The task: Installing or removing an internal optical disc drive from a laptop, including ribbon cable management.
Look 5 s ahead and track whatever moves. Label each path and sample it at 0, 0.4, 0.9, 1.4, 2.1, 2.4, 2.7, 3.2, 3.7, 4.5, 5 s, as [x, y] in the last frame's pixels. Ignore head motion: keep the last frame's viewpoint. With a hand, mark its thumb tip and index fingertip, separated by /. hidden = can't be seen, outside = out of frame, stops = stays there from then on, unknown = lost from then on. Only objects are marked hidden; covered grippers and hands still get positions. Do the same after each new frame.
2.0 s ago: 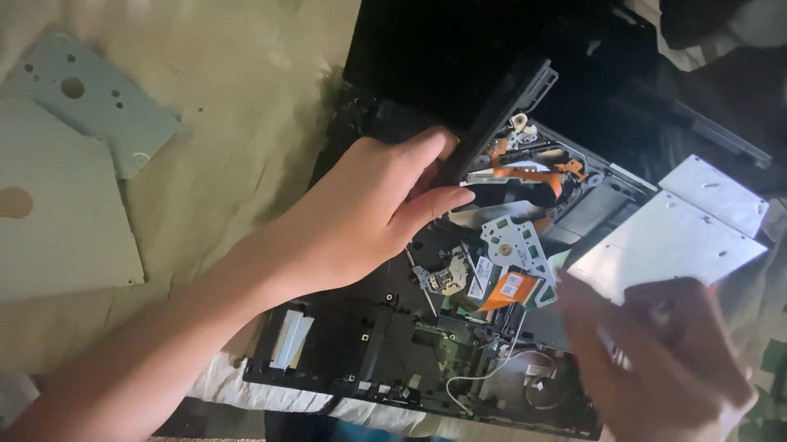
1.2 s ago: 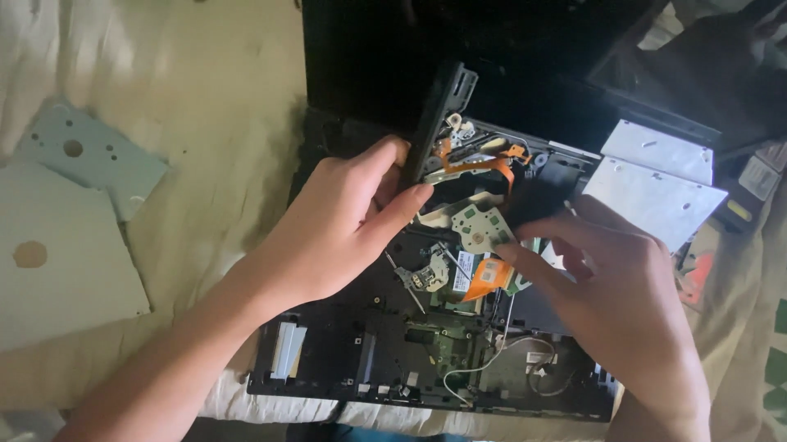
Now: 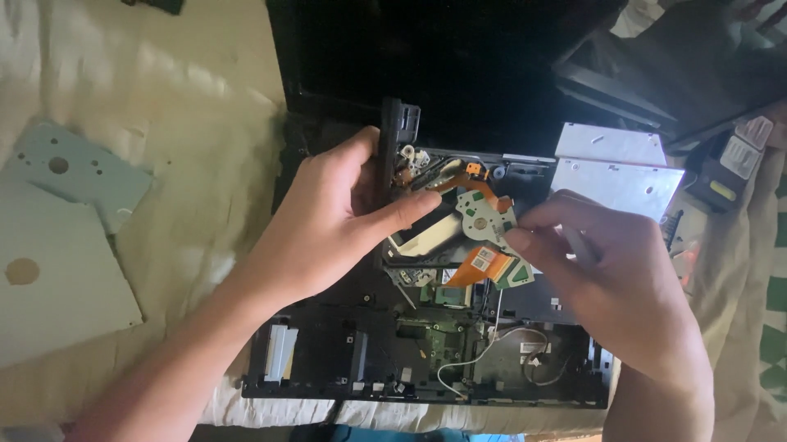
optical drive with black tray and silver casing: [523, 211] [522, 213] [514, 211] [507, 216] [500, 222] [498, 224] [494, 223] [493, 222] [504, 223] [519, 207] [519, 204]
silver and green spindle motor plate: [489, 223] [489, 211] [473, 212] [462, 226] [447, 228] [449, 228] [446, 222] [447, 225] [457, 229] [482, 214] [483, 207]
laser pickup with orange ribbon cable: [416, 277] [416, 277] hidden hidden hidden hidden hidden hidden hidden [447, 286] [436, 286]
slim silver screwdriver: [578, 248] [573, 239] [556, 235] hidden hidden hidden hidden hidden hidden hidden hidden
left hand: [436, 200]/[411, 186] [437, 201]/[415, 190] [430, 196]/[405, 163] [419, 187]/[412, 156] [424, 190]/[405, 158] [418, 187]/[401, 150] [412, 188]/[394, 153] [412, 187]/[395, 150] [416, 182]/[405, 146] [436, 167]/[417, 143] [438, 157]/[411, 142]
right hand: [513, 240]/[512, 246] [510, 227]/[511, 228] [493, 228]/[498, 223] [491, 234]/[493, 239] [477, 242]/[484, 242] [473, 286]/[496, 247] [437, 295]/[480, 265] [452, 289]/[482, 275] [442, 334]/[484, 308] [420, 288]/[436, 284] [420, 270]/[428, 276]

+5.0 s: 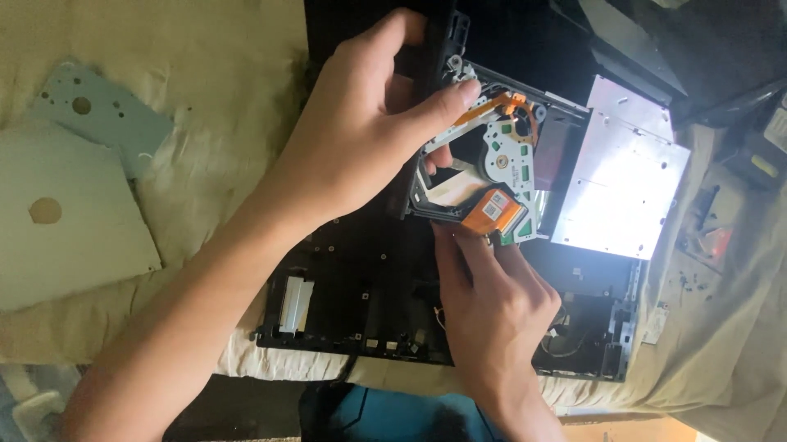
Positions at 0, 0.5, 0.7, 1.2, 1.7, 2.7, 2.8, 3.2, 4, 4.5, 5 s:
optical drive with black tray and silver casing: [550, 163] [540, 171] [533, 177] [507, 210] [514, 193] [524, 194] stops
silver and green spindle motor plate: [512, 162] [504, 167] [497, 173] [460, 211] [468, 185] [475, 187] [475, 187] [475, 187] [475, 187] [479, 190] [473, 193]
laser pickup with orange ribbon cable: [457, 247] [446, 245] [447, 259] [444, 263] [465, 221] [427, 211] [429, 209] [435, 248] [473, 224] [449, 220] [441, 219]
thin metal guide rod: hidden hidden hidden [406, 251] [470, 183] [427, 175] [431, 173] [433, 205] [473, 183] [437, 179] [444, 180]
slim silver screwdriver: hidden hidden hidden [510, 306] [543, 293] [619, 263] [602, 253] [549, 262] [571, 253] [586, 246] [584, 251]
left hand: [473, 90]/[443, 77] [467, 79]/[442, 84] [456, 92]/[432, 96] [409, 153]/[360, 171] [407, 139]/[383, 110] [420, 185]/[400, 223] [422, 181]/[406, 215] [418, 217]/[401, 266] [456, 198]/[441, 216] [440, 193]/[422, 225] [435, 196]/[411, 216]
right hand: [442, 228]/[450, 234] [450, 264]/[466, 256] [456, 285]/[463, 283] [459, 275]/[452, 288] [485, 234]/[463, 249] [553, 240]/[546, 227] [540, 237]/[538, 217] [473, 276]/[496, 227] [489, 234]/[475, 238] [529, 224]/[508, 208] [534, 234]/[518, 214]

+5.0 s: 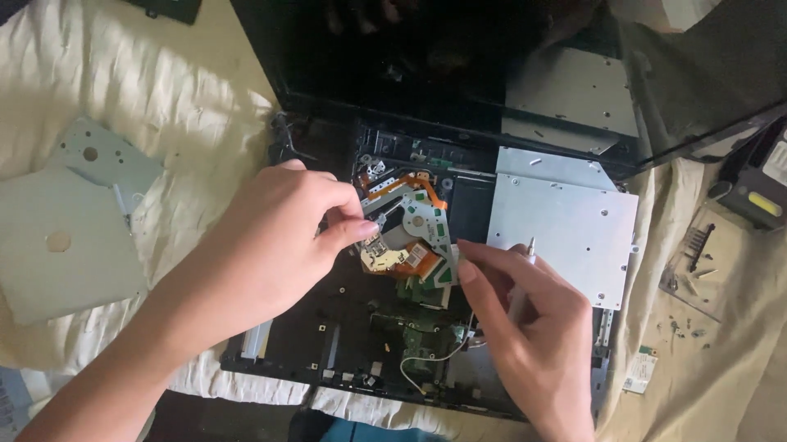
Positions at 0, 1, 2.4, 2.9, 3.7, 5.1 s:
laser pickup with orange ribbon cable: [381, 252] [383, 240] [380, 241] [378, 239] [381, 234] [393, 236]
thin metal guide rod: [385, 215] [382, 206] [371, 216] [369, 214] [374, 201] [357, 225]
slim silver screwdriver: [520, 289] [505, 289] [503, 289] [505, 293] [499, 296] [404, 311]
left hand: [374, 230]/[354, 248] [368, 222]/[350, 216] [341, 237]/[333, 238] [316, 253]/[330, 228] [344, 214]/[336, 217] [339, 263]/[339, 208]
right hand: [468, 269]/[462, 248] [453, 276]/[454, 251] [450, 281]/[453, 256] [452, 283]/[451, 257] [451, 281]/[452, 254] [410, 299]/[426, 311]

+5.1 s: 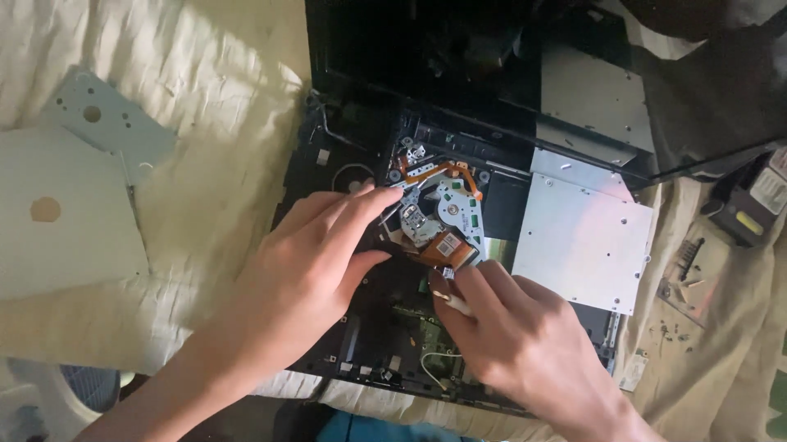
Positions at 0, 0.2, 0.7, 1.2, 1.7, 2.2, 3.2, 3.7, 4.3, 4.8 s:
laser pickup with orange ribbon cable: [418, 225] [418, 225] [418, 225] [418, 225] [418, 225] [418, 225] [418, 225] [418, 225] [418, 225] [444, 223]
thin metal guide rod: [397, 211] [397, 211] [397, 211] [397, 211] [397, 211] [397, 211] [397, 211] [397, 211] [397, 211] [433, 201]
thin metal guide rod: hidden hidden hidden hidden [506, 304] [499, 294] [448, 188] [453, 203] [489, 176] [513, 158]
slim silver screwdriver: [457, 303] [446, 311] [495, 309] [555, 307] [620, 304] [572, 299] [622, 301] [649, 303] stops
left hand: [377, 252]/[392, 195] [389, 257]/[395, 198] [389, 263]/[398, 199] [390, 265]/[398, 199] [386, 271]/[401, 220] [484, 297]/[474, 279] [424, 193]/[419, 184] [446, 198]/[428, 211] [431, 253]/[403, 220] [416, 214]/[407, 233]
right hand: [441, 293]/[458, 305] [448, 290]/[467, 319] [436, 301]/[450, 296] [419, 356]/[439, 331] [534, 320]/[524, 333] [516, 303]/[520, 300] unknown

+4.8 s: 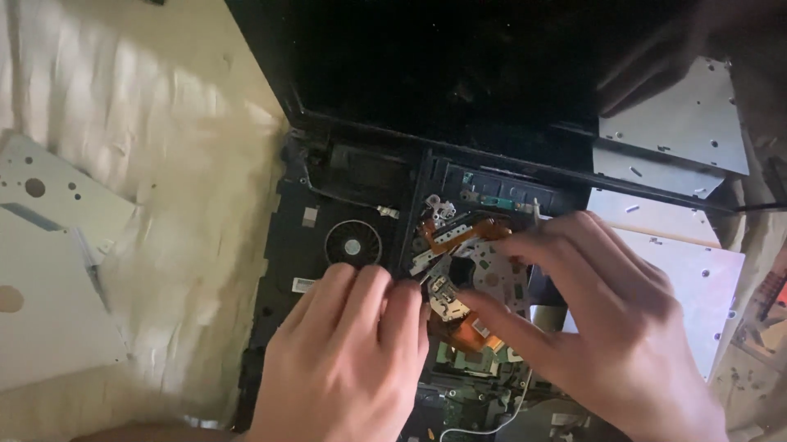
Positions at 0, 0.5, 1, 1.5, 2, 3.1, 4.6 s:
silver and green spindle motor plate: [500, 279] [503, 273] [506, 276] [501, 275] [506, 278] [520, 302] [525, 302]
laser pickup with orange ribbon cable: [446, 298] [447, 288] [451, 291] [448, 290] [450, 296] [454, 328] [461, 314]
thin metal guide rod: [433, 269] [433, 261] [433, 265] [433, 268] [434, 271] [441, 298] hidden
thin metal guide rod: [536, 215] [540, 208] [546, 211] [556, 210] [485, 193] hidden hidden
left hand: [409, 294]/[399, 317] [402, 279]/[407, 304] [427, 285]/[406, 310] [396, 286]/[403, 306] [418, 293]/[406, 306] [421, 327]/[407, 336] [427, 311]/[411, 336]
right hand: [462, 294]/[508, 253] [464, 275]/[509, 265] [467, 279]/[521, 266] [466, 274]/[519, 261] [476, 278]/[532, 264] [487, 308]/[547, 274] [479, 302]/[563, 286]

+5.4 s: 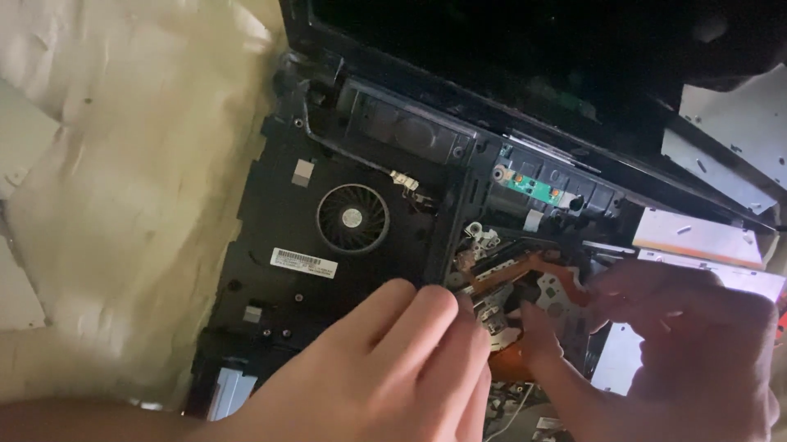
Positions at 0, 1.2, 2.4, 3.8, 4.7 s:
left hand: [489, 358]/[426, 386] [494, 378]/[418, 396] [497, 364]/[428, 400] [498, 357]/[431, 403] [492, 355]/[434, 422]
right hand: [516, 310]/[644, 284] [494, 345]/[509, 319] [511, 308]/[635, 287] [512, 303]/[616, 298] [504, 307]/[631, 301]

